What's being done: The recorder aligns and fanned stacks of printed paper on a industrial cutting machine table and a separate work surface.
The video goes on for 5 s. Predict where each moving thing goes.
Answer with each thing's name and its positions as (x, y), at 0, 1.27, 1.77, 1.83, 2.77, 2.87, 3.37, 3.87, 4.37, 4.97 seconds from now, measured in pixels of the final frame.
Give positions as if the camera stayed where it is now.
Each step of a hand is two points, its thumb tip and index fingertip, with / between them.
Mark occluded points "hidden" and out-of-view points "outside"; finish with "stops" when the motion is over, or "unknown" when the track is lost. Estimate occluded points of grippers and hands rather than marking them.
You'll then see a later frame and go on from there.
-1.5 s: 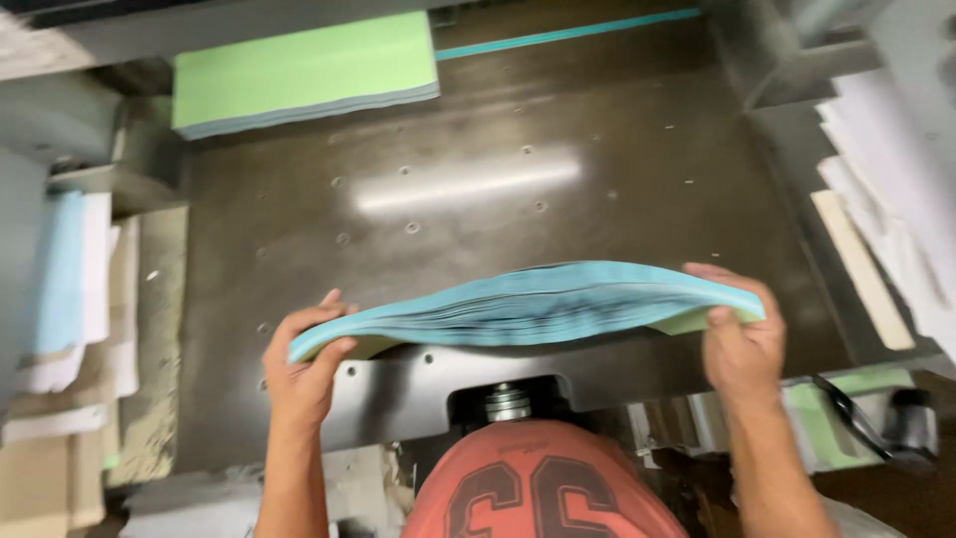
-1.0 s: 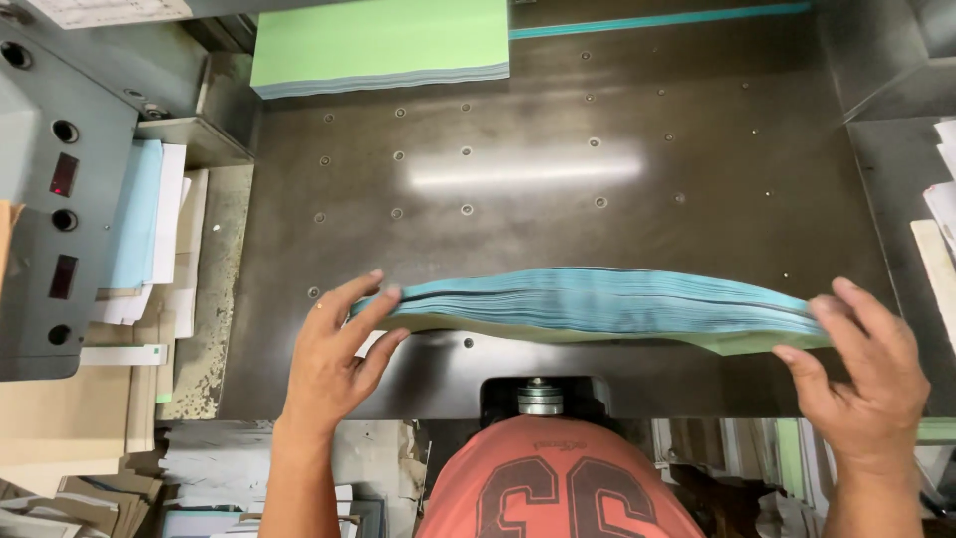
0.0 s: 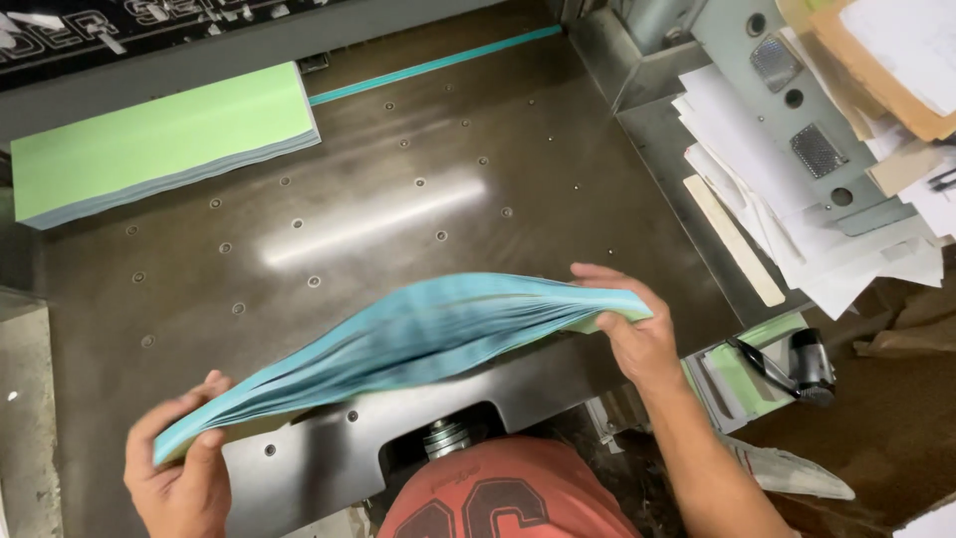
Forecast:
stack of long blue paper sheets with green cover sheet: (411, 347) (442, 257) (482, 271) (481, 274) (445, 293) (451, 290) (465, 306) (585, 255) (595, 218) (544, 234)
right hand: (592, 312)/(584, 274) (579, 339)/(570, 317) (541, 349)/(535, 340) (541, 350)/(531, 343) (494, 293)/(497, 238) (488, 269)/(493, 234) (488, 253)/(494, 248) (635, 290)/(630, 260) (651, 271)/(636, 253) (604, 287)/(617, 239)

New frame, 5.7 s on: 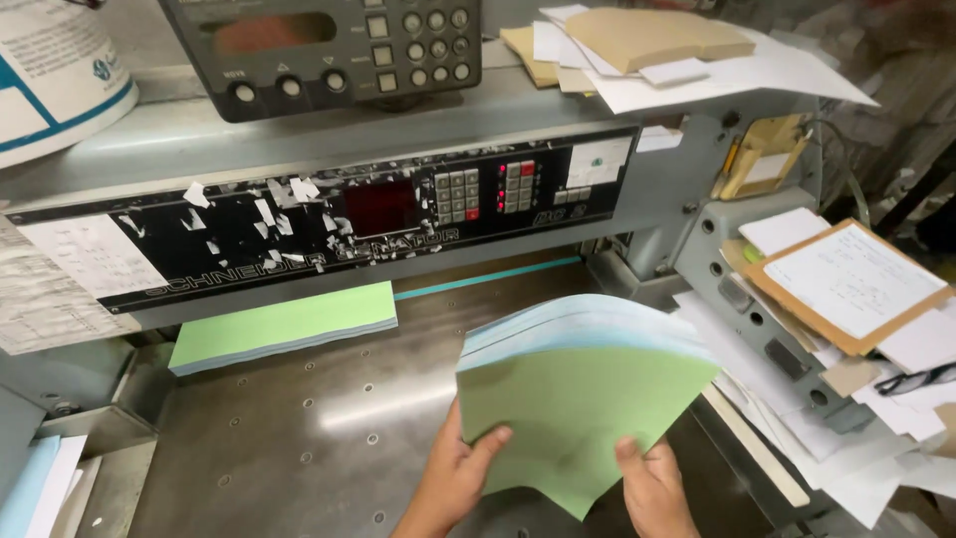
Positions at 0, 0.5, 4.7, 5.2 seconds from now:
stack of long blue paper sheets with green cover sheet: (572, 400) (562, 404) hidden (495, 468)
left hand: (508, 434)/(496, 386) (493, 447)/(496, 415) unknown
right hand: (626, 443)/(620, 409) (617, 439)/(608, 413) (597, 458)/(612, 425) (626, 512)/(601, 501)

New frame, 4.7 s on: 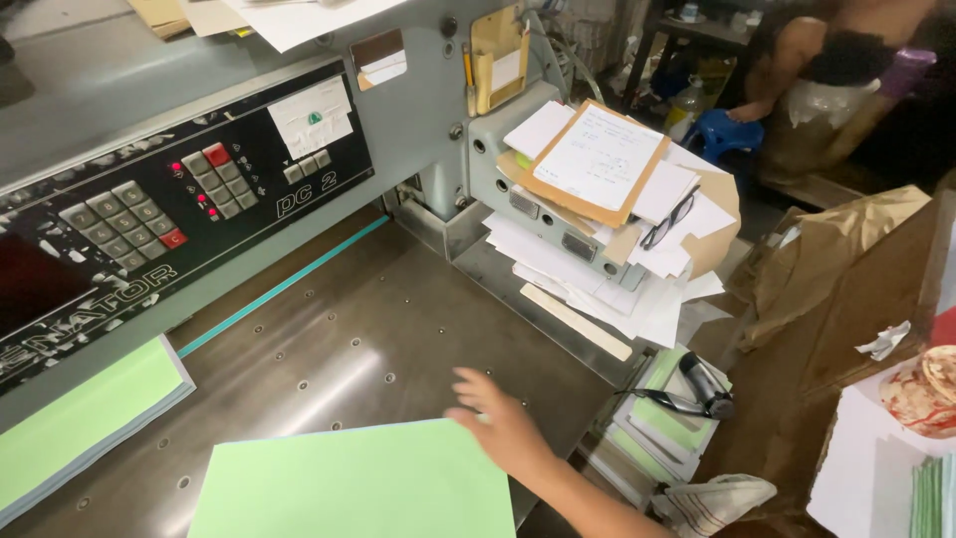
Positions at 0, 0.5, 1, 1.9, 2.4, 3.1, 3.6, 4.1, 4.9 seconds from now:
stack of long blue paper sheets with green cover sheet: hidden (361, 480) outside (326, 478) (344, 525) (345, 513) (327, 533) (355, 531) (363, 531)
right hand: (454, 419)/(460, 377) (501, 450)/(481, 448) (521, 447)/(504, 428) (476, 381)/(467, 371) (485, 404)/(480, 385) (476, 406)/(482, 369) (469, 426)/(471, 398) (486, 421)/(489, 397) (488, 422)/(493, 399)

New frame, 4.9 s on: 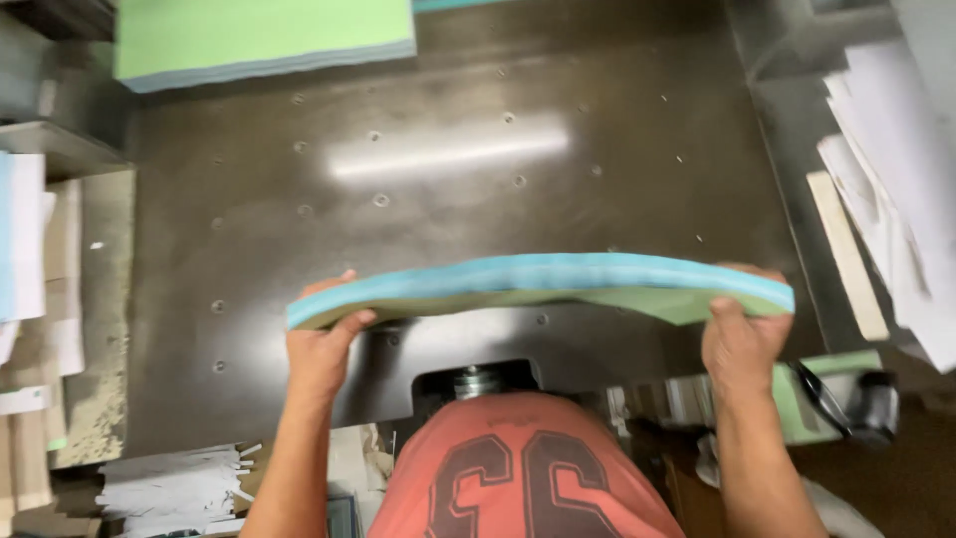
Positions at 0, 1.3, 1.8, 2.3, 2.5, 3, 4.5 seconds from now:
stack of long blue paper sheets with green cover sheet: (538, 284) (518, 285) (579, 290) (522, 255) (473, 239) (476, 285) (376, 336)
left hand: (373, 314)/(357, 295) (382, 319)/(377, 305) (446, 242)/(438, 230) (385, 246)/(346, 202) (414, 355)/(385, 303) (405, 401)/(409, 336) (221, 401)/(242, 353)
right hand: (717, 300)/(736, 284) (682, 292)/(696, 279) (700, 343)/(707, 327) (573, 349)/(573, 333) (549, 342)/(556, 335) (558, 387)/(546, 377) (490, 348)/(514, 310)

